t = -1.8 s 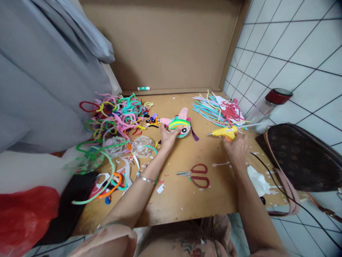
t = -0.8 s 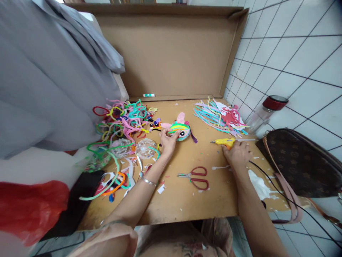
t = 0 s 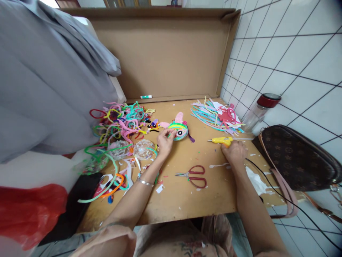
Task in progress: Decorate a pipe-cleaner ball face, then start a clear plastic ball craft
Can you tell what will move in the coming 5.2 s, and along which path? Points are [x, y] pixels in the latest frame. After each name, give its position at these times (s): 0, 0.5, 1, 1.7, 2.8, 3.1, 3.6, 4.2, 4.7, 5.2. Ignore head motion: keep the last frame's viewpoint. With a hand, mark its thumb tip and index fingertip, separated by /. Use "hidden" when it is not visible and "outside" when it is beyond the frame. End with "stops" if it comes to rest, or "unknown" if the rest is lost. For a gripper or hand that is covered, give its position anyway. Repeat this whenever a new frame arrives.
yellow hot glue gun: [223, 141] [224, 130] [204, 126] [205, 127] [204, 127] [204, 127] [206, 127] [220, 139] [223, 141] [223, 141]
right hand: [224, 144]/[231, 143] [221, 135]/[225, 133] [203, 133]/[209, 130] [204, 133]/[209, 129] [204, 134]/[207, 130] [204, 134]/[207, 130] [205, 133]/[209, 129] [215, 138]/[222, 134] [178, 136]/[188, 117] unknown

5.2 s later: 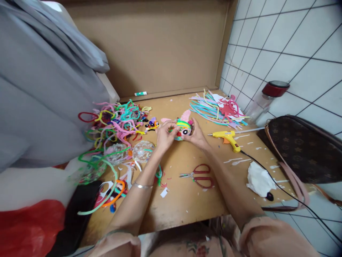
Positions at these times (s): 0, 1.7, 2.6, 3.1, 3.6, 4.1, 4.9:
left hand: [178, 128]/[178, 130] [181, 128]/[180, 130] [174, 129]/[174, 131] [175, 129]/[175, 132] [175, 129]/[175, 132] [176, 129]/[174, 131] [176, 129]/[169, 128]

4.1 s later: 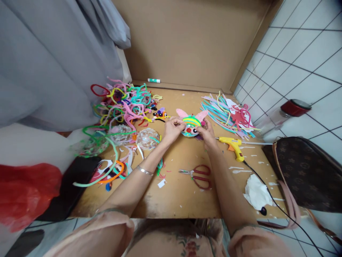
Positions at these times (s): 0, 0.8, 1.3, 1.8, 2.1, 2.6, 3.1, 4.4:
pipe-cleaner ball face with pink ears: [191, 127] [190, 127] [190, 127] [191, 126] [191, 126] [195, 115] [192, 126] [191, 127]
left hand: [185, 124]/[183, 126] [185, 125]/[178, 122] [186, 125]/[176, 118] [187, 126]/[178, 122] [187, 125]/[179, 124] [191, 120]/[181, 117] [187, 127]/[180, 125] [186, 127]/[179, 127]
right hand: [195, 127]/[201, 117] [194, 127]/[201, 117] [196, 128]/[203, 120] [197, 128]/[204, 120] [196, 127]/[203, 119] [200, 123]/[212, 110] [198, 129]/[206, 118] [197, 128]/[204, 121]

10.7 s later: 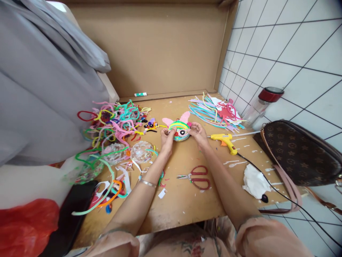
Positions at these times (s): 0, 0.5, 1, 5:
pipe-cleaner ball face with pink ears: [179, 130] [180, 131] [180, 131] [185, 133]
left hand: [175, 127]/[168, 130] [177, 128]/[170, 130] [178, 128]/[170, 130] [180, 133]/[175, 131]
right hand: [185, 129]/[191, 124] [185, 129]/[191, 124] [186, 131]/[191, 120] [184, 131]/[202, 114]

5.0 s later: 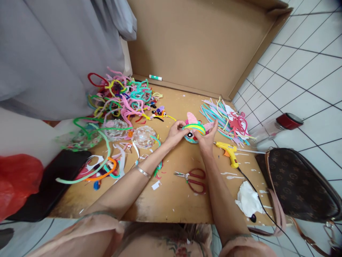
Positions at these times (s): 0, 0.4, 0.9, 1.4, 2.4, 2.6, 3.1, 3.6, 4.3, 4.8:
yellow hot glue gun: [229, 149] [229, 149] [229, 149] [229, 149] [229, 149] [229, 149] [229, 149] [227, 149] [233, 122] [219, 130]
right hand: [193, 130]/[215, 119] [194, 130]/[216, 120] [193, 130]/[215, 119] [201, 126]/[215, 118] [194, 130]/[209, 120] [193, 130]/[208, 119] [197, 126]/[206, 119] [223, 154]/[233, 156] [221, 131]/[226, 130] [213, 137]/[218, 135]

